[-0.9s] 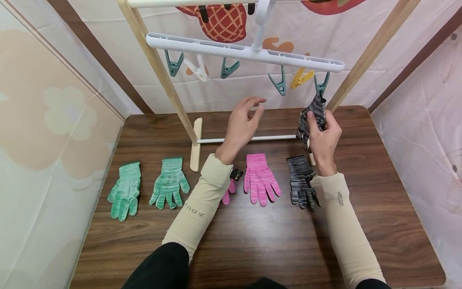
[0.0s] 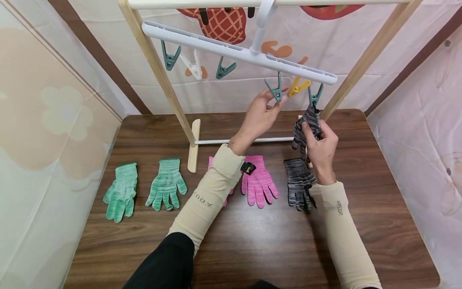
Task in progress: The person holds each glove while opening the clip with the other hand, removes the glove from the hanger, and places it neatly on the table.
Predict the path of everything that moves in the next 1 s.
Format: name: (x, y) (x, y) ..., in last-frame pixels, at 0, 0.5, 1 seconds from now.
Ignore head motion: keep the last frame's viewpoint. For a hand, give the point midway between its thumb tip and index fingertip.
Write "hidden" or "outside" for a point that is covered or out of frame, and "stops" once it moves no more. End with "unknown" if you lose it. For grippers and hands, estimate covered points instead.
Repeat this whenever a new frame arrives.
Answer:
left hand: (278, 93) (288, 85) (289, 84)

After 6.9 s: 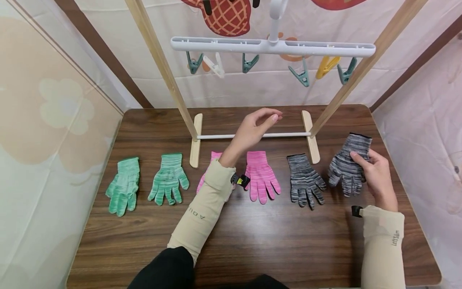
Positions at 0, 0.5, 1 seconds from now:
gray striped glove: (349, 165) (350, 174) (341, 179)
left hand: (271, 116) (258, 124) (245, 131)
right hand: (340, 152) (338, 160) (340, 165)

